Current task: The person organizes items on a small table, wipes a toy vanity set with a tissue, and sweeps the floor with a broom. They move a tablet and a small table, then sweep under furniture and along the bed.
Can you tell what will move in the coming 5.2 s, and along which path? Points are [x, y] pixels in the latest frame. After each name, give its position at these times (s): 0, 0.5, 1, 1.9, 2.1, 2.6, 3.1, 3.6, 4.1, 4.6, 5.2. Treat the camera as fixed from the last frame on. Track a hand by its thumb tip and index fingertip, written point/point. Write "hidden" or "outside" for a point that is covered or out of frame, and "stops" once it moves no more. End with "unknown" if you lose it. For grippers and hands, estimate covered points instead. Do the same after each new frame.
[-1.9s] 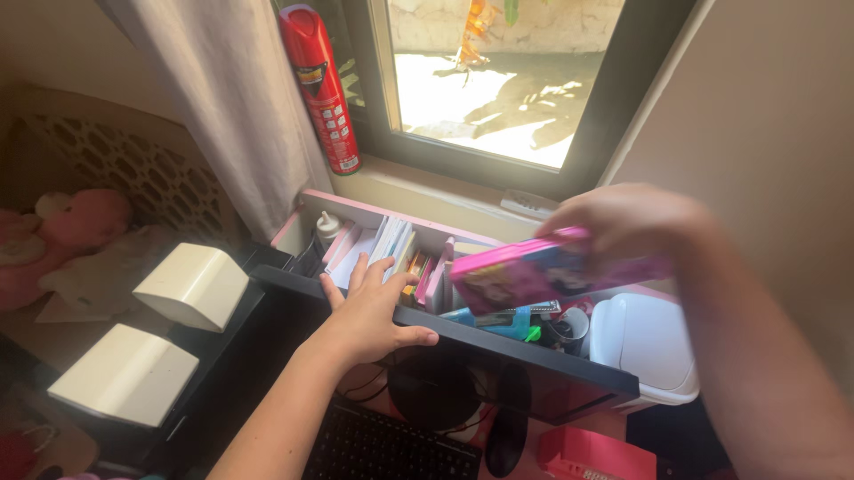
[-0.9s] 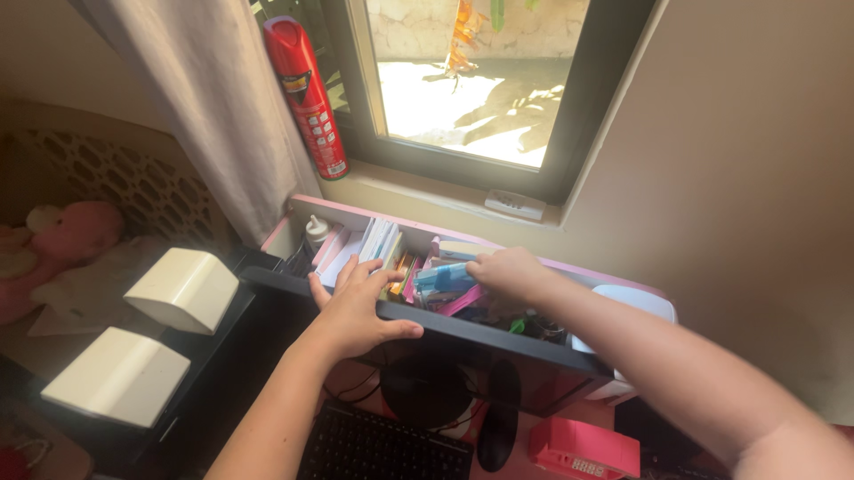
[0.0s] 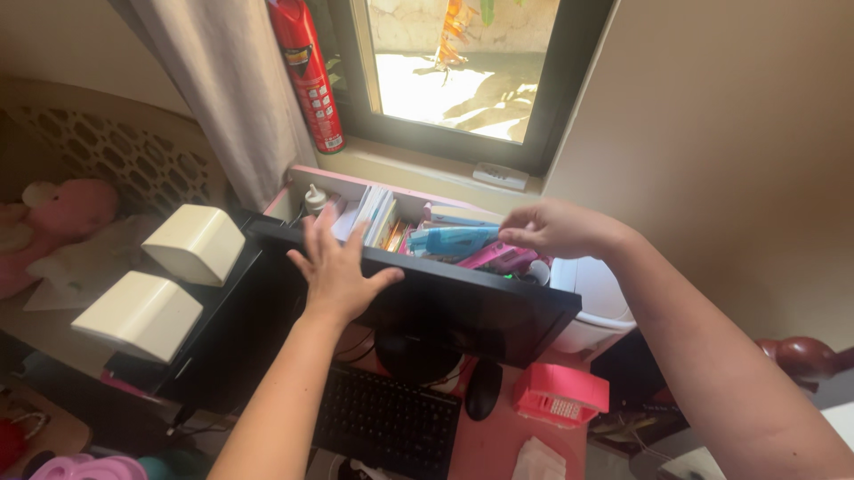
light blue pouch: [454, 241] [471, 231] stops
black computer monitor: [420, 304] [416, 292] [411, 299] [407, 326] stops
white tissue: [539, 461] [539, 461] [539, 461] [536, 458] [474, 442] outside [518, 453] [508, 464] outside outside outside
white bowl of dark food with spoon: hidden [356, 473] [356, 473] [356, 473] [356, 473] [356, 473] [356, 473] [367, 475] outside outside outside
left hand: [400, 279]/[364, 220] [365, 230]/[302, 229] [366, 246]/[311, 236] [317, 424]/[295, 422] [314, 417]/[315, 417] [322, 418]/[318, 421] [345, 464]/[344, 464] outside/[361, 479] outside outside [401, 471]/[399, 476]
right hand: [507, 237]/[505, 236] [519, 275]/[523, 273] [547, 285]/[552, 266] [515, 479]/[528, 444] [467, 478]/[469, 443] outside [506, 476]/[516, 444] outside/[501, 469] outside outside outside

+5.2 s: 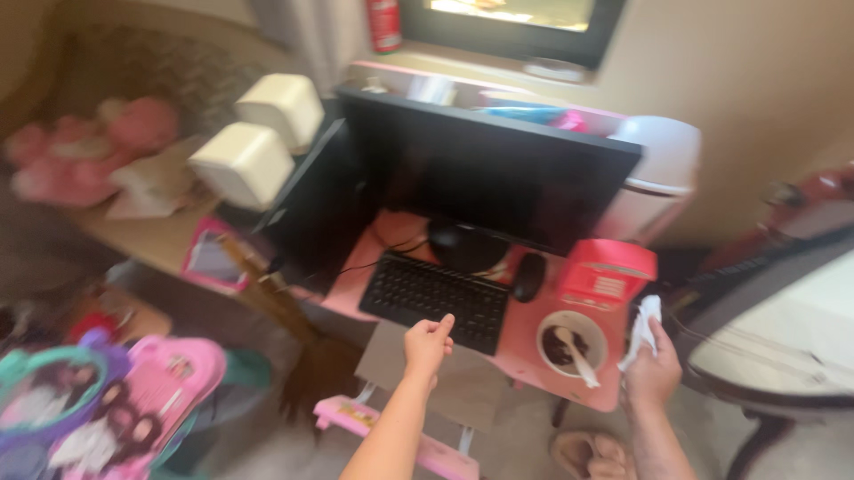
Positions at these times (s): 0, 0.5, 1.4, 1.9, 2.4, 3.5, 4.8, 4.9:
white tissue: [642, 331] [436, 322] [244, 399] [242, 407] [227, 437] [205, 360] stops
white fabric bow: [83, 445] [83, 445] [83, 445] [83, 445] [83, 445] [88, 466] outside outside
brown bear-ear headband: [129, 420] [129, 420] [129, 420] [129, 420] [129, 420] [129, 433] outside outside
left hand: [451, 321]/[448, 330] [288, 398]/[295, 390] outside outside outside [109, 468]/[87, 467] outside outside
right hand: [645, 347]/[651, 322] [427, 329]/[429, 303] [219, 400]/[216, 377] [223, 403]/[229, 388] [202, 435]/[213, 418] [149, 424]/[153, 397] outside outside

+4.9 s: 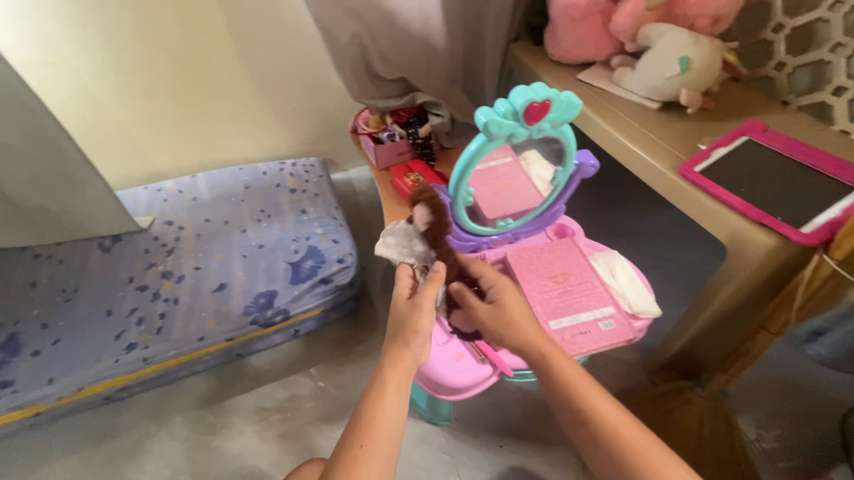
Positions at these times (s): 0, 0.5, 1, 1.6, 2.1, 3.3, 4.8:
white fabric bow: [410, 253] [329, 268] [258, 235] [291, 197] [281, 158] [238, 97] [295, 138]
brown bear-ear headband: [446, 253] [305, 280] [228, 240] [270, 179] [264, 136] [201, 66] [270, 108]
pink box of headbands: [392, 136] [392, 136] [392, 136] [394, 139] [372, 133] [323, 84] [382, 130]
mauve-grey curtain: [411, 53] [411, 53] [411, 53] [411, 53] [411, 53] [399, 1] outside
left hand: [438, 267]/[435, 247] [326, 268]/[329, 257] [249, 241]/[254, 233] [287, 208]/[298, 210] [280, 161]/[287, 164] [237, 102]/[243, 101] [296, 143]/[300, 144]
right hand: [451, 287]/[446, 258] [375, 277]/[362, 262] [366, 189]/[362, 181] [393, 163]/[398, 150] [369, 150]/[371, 147] [382, 58]/[396, 72] [401, 186]/[410, 177]

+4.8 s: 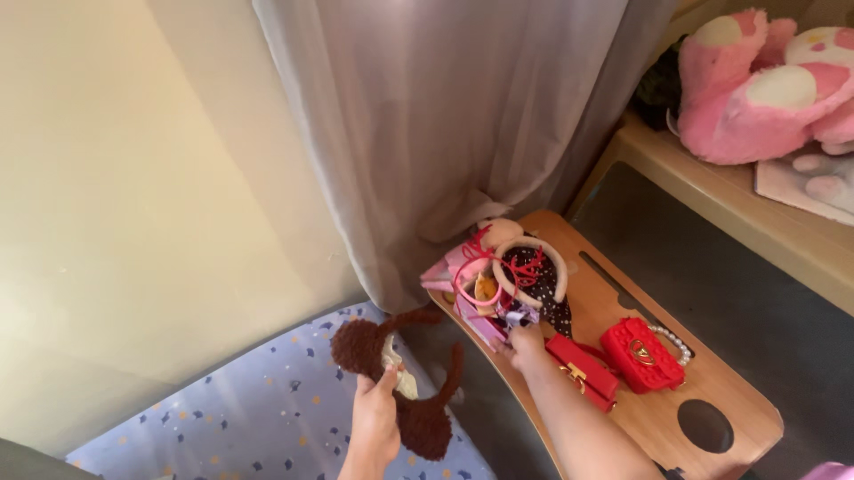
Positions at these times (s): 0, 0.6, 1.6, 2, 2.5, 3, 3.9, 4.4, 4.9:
white fabric bow: [398, 369] [369, 407] hidden hidden hidden hidden hidden hidden hidden
brown bear-ear headband: [391, 387] [360, 446] hidden hidden hidden hidden hidden hidden hidden
pink box of headbands: [496, 287] [467, 294] hidden hidden hidden hidden hidden hidden hidden
left hand: [390, 366]/[388, 354] [363, 398]/[359, 381] unknown
right hand: [510, 337]/[514, 317] [492, 358]/[496, 322] outside outside unknown

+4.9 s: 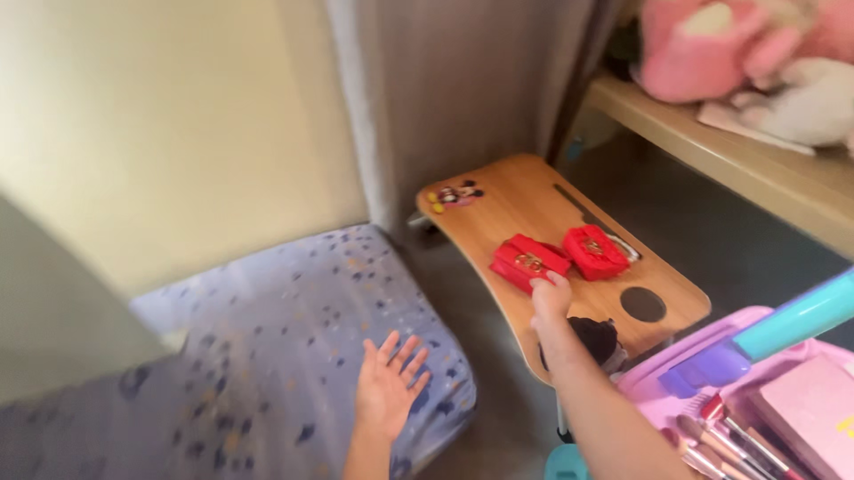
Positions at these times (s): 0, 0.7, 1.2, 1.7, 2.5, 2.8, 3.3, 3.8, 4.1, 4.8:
red handbag with gold clasp: [528, 263] [489, 276] [410, 302] [318, 363] outside hidden hidden hidden hidden hidden
red purse with pearl handle: [595, 252] [595, 252] [591, 248] [535, 226] outside hidden hidden hidden hidden hidden
black fabric bundle: [591, 341] [591, 341] [591, 341] [591, 341] [591, 341] [591, 341] [591, 341] [591, 341] [591, 341] [548, 326]
left hand: [365, 346]/[397, 335] [430, 318]/[419, 312] [394, 328]/[387, 316] [299, 388]/[292, 378] outside unknown
right hand: [535, 280]/[548, 270] [514, 284]/[524, 258] [573, 267]/[604, 258] [541, 248]/[549, 246] outside outside outside [355, 389]/[349, 376] [509, 321]/[523, 298] [528, 324]/[537, 310]

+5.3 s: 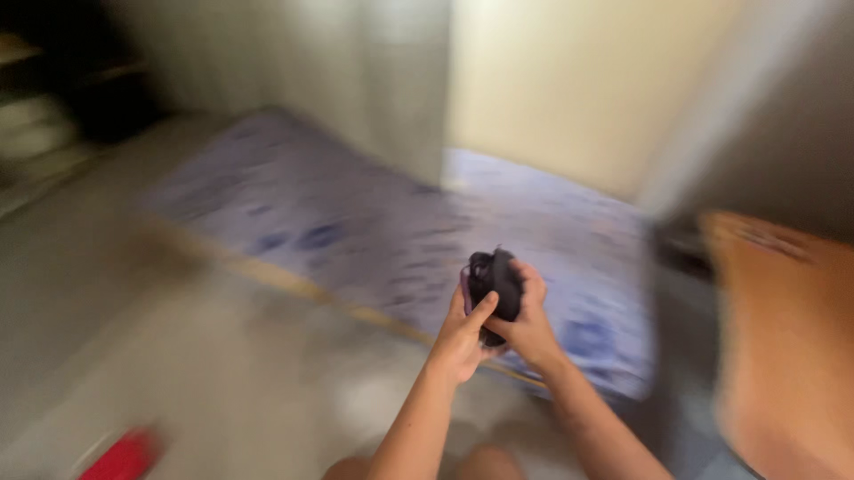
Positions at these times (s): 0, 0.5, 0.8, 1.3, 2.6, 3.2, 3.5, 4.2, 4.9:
black fabric bundle: [492, 291] outside outside outside hidden hidden hidden hidden hidden
left hand: [492, 297]/[477, 276] outside outside outside outside outside outside outside outside
right hand: [489, 321]/[517, 268] outside/[92, 457] outside [42, 472]/[44, 470] outside outside outside outside outside

